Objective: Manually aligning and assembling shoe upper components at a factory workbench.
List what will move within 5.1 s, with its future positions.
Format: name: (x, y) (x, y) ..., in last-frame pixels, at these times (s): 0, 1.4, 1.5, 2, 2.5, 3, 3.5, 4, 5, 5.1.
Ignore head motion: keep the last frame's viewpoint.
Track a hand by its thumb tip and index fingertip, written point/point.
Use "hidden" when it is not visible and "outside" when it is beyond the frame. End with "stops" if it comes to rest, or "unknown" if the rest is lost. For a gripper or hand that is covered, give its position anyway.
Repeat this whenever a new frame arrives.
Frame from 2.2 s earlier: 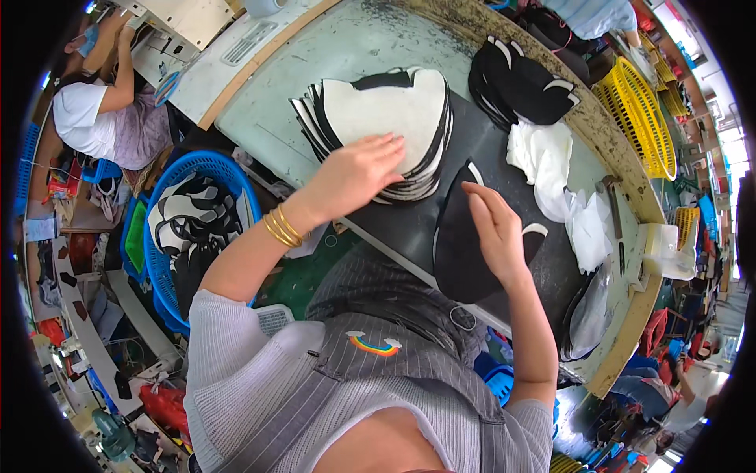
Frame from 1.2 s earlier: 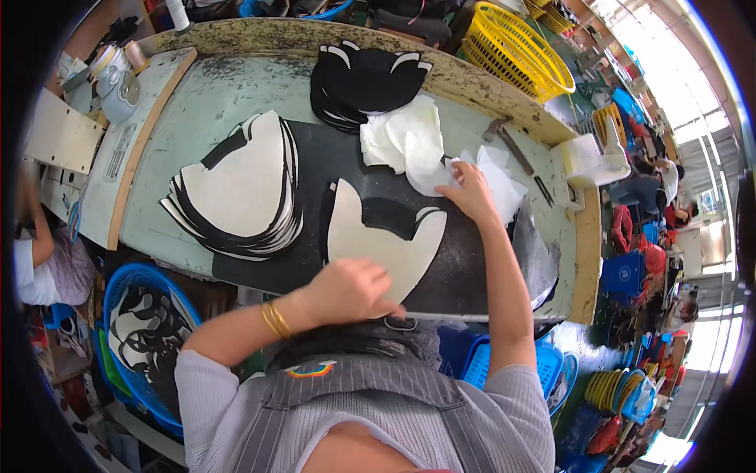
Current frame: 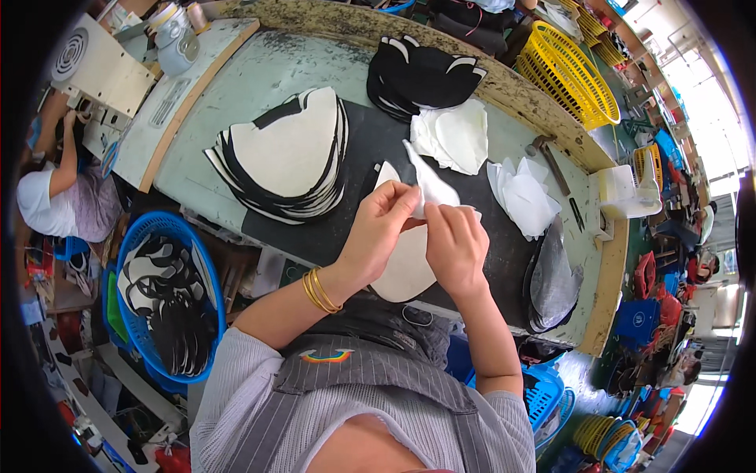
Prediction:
thin translucent white sheet: (430, 183) (416, 199) (422, 193) (418, 190) (444, 205) (442, 204) (433, 201) (436, 209) (351, 156) (357, 153)
thin translucent white sheet: hidden hidden hidden hidden hidden hidden hidden hidden (432, 171) (437, 156)
left hand: (412, 189)/(419, 200) (411, 201)/(416, 193) (406, 197)/(418, 192) (408, 202)/(422, 196) (431, 223)/(434, 205) (428, 217)/(425, 209) (432, 213)/(425, 183) (425, 216)/(427, 194) (315, 145)/(313, 146) (315, 145)/(316, 148)
right hand: (433, 223)/(430, 202) (440, 207)/(437, 196) (436, 209)/(441, 199) (423, 227)/(429, 197) (445, 220)/(443, 207) (435, 224)/(438, 215) (450, 213)/(450, 202) (445, 215)/(453, 202) (470, 171)/(473, 173) (469, 143)/(472, 151)

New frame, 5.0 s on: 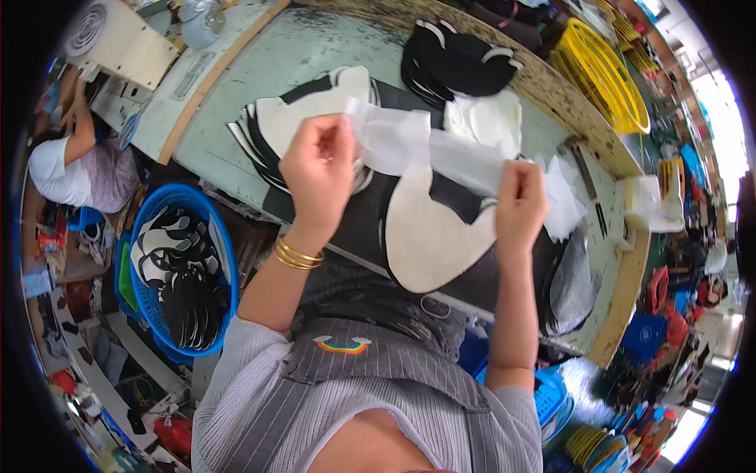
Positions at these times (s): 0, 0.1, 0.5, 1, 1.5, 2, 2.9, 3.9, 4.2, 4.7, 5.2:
thin translucent white sheet: (387, 140) (391, 136) (437, 162) (488, 196) (270, 135) (410, 249) (422, 263) (439, 266) stops
thin translucent white sheet: (467, 162) (472, 146) (523, 132) (560, 204) (541, 136) (494, 128) stops
white half-moon toe stiffener: hidden hidden hidden hidden hidden hidden hidden hidden (561, 208) (562, 201) (632, 217)
left hand: (348, 124)/(346, 125) (349, 125)/(350, 128) (423, 151)/(419, 129) (477, 152)/(500, 171) (236, 133)/(235, 135) (387, 199)/(416, 199) (396, 227)/(395, 220) (396, 315)/(437, 271) (403, 319)/(447, 282) (545, 188)/(560, 169) (541, 236)/(544, 187)
right hand: (507, 166)/(509, 168) (507, 137)/(508, 145) (537, 128)/(534, 132) (600, 192)/(596, 188) (566, 131)/(561, 137) (428, 240)/(433, 213) (443, 264)/(443, 264) (472, 270)/(481, 278) (565, 261)/(569, 260) (549, 213)/(555, 207) (642, 237)/(634, 233)

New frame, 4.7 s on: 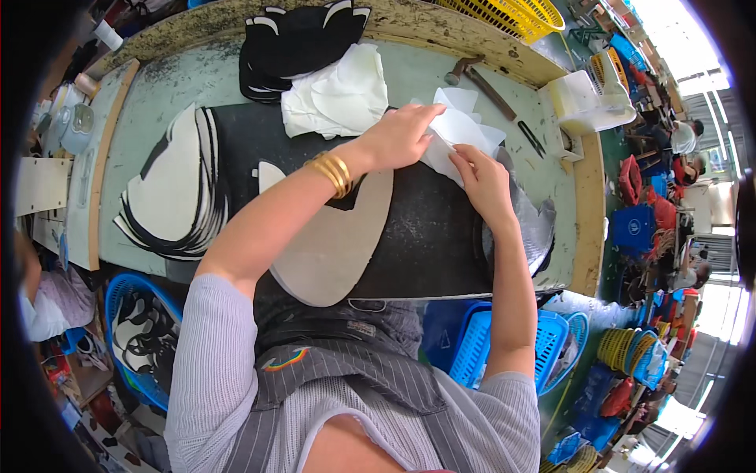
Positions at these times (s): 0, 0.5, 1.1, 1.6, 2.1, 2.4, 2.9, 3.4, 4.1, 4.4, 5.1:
white half-moon toe stiffener: (458, 142) (553, 131) (316, 313) (320, 281) (322, 280) (313, 295) stops
black fabric lining piece: hidden hidden hidden hidden (513, 224) (513, 224) (419, 227) (319, 233) (333, 287) (341, 319) (328, 348)
clear plastic backing film: hidden hidden hidden hidden (513, 224) (513, 224) (420, 211) (315, 222) (339, 254) (411, 300) hidden
left hand: (431, 135)/(444, 105) (448, 191)/(435, 132) (283, 299)/(291, 290) (294, 265)/(296, 251) (303, 276)/(301, 247) (348, 315)/(343, 282) (411, 255)/(415, 242) (323, 264)/(332, 251) (322, 273)/(321, 267) (317, 261)/(328, 268) (291, 318)/(324, 329)
right hand: (450, 160)/(458, 150) (579, 151)/(566, 149) (402, 305)/(410, 316) (357, 269)/(368, 238) (360, 261)/(378, 229) (502, 249)/(508, 243) (429, 241)/(437, 237) (348, 294)/(342, 267) (367, 266)/(373, 265) (447, 303)/(445, 294) (398, 289)/(341, 290)

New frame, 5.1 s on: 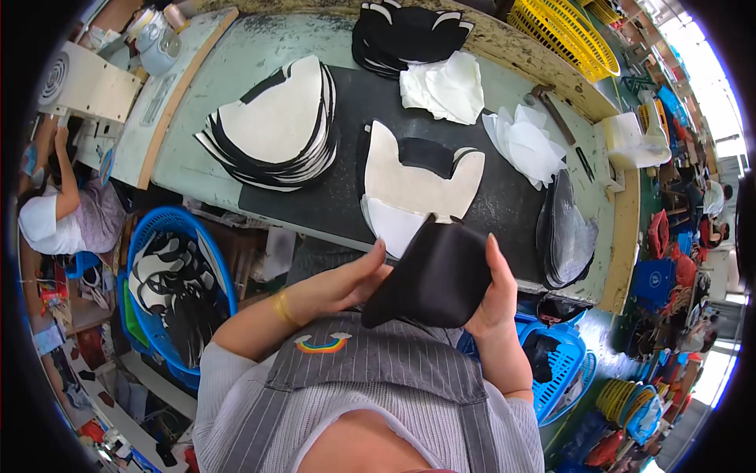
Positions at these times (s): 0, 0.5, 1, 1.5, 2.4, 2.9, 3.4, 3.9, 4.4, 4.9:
cream and black shoe upper: (416, 189) (416, 189) (416, 189) (416, 189) (416, 189) (416, 189) (431, 157) (424, 35) stops
black fabric lining piece: (435, 274) (419, 198) (419, 193) (425, 203) (418, 198) (418, 198) (432, 167) (425, 42) stops
cream and black shoe upper: (274, 118) (274, 118) (274, 118) (274, 118) (274, 118) (274, 118) (274, 118) (274, 118) (230, 68) (406, 176)
left hand: (394, 248)/(415, 270) (384, 166)/(382, 157) (384, 168)/(378, 148) (404, 200)/(417, 174) (375, 193)/(387, 195) (393, 215)/(395, 155) (355, 186)/(360, 155) (295, 157)/(290, 150) (189, 99)/(197, 98) (411, 236)/(405, 229)
right hand: (494, 238)/(447, 230) (460, 197)/(459, 192) (462, 198)/(460, 198) (457, 198)/(467, 196) (455, 233)/(446, 220) (475, 232)/(465, 213) (455, 192)/(455, 164) (340, 129)/(344, 124) (291, 154)/(298, 132) (468, 102)/(470, 90)

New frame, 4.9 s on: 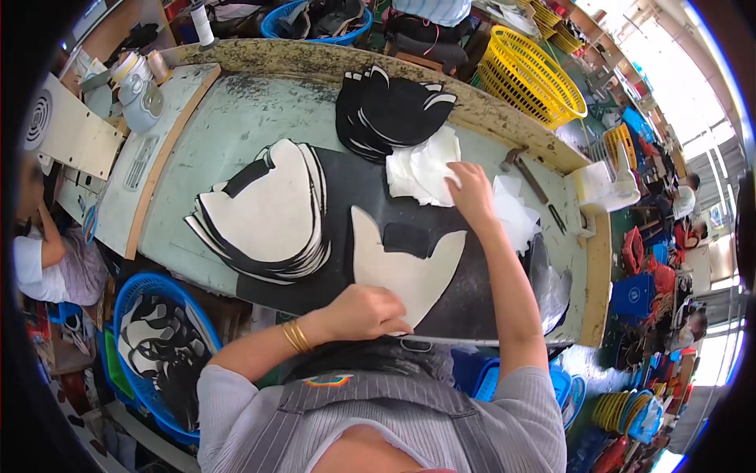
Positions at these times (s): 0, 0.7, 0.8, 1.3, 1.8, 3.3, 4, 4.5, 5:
thin translucent white sheet: (435, 166) (460, 268) (448, 288) (434, 323) (435, 337) (395, 307) (392, 319) (392, 319) hidden
white half-moon toe stiffener: hidden hidden hidden hidden hidden (504, 219) (504, 219) (573, 192) (404, 310)
left hand: (405, 320)/(398, 313) (470, 258)/(460, 245) (461, 275)/(451, 268) (433, 330)/(422, 320) (416, 342)/(421, 334) (359, 302)/(359, 272) (483, 293)/(481, 269) (504, 237)/(495, 216) (373, 289)/(372, 278)
right hand: (450, 179)/(452, 167) (484, 251)/(477, 240) (459, 259)/(460, 260) (453, 298)/(444, 299) (446, 327)/(447, 330) (423, 303)/(425, 288) (507, 223)/(509, 211) (576, 194)/(575, 194) (424, 300)/(425, 279)

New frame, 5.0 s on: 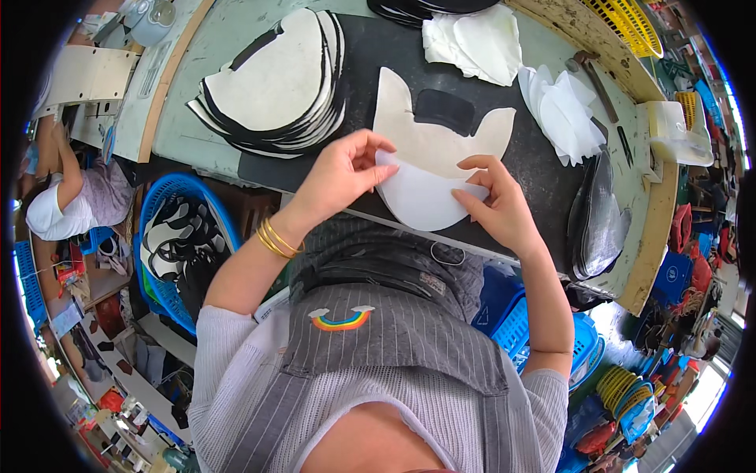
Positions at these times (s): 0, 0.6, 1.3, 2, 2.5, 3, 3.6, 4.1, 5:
black fabric lining piece: (600, 219) (600, 219) (545, 148) (442, 145) (413, 159) (446, 226) (465, 244) (431, 189) (433, 178)
clear plastic backing film: (600, 219) (600, 219) (533, 135) (427, 131) (430, 169) (476, 197) hidden hidden hidden
left hand: (394, 170)/(395, 158) (400, 207)/(417, 171) (489, 193)/(501, 188) (420, 171)/(433, 161) (448, 198)/(443, 187) (437, 171)/(446, 185) (451, 345)/(443, 317) (397, 153)/(404, 146) (408, 144)/(412, 108)
right hand: (458, 194)/(463, 168) (541, 198)/(560, 193) (524, 186)/(539, 187) (445, 218)/(463, 199) (478, 215)/(486, 208) (481, 233)/(492, 220) (521, 239)/(480, 213) (493, 196)/(482, 179) (478, 172)/(485, 171)

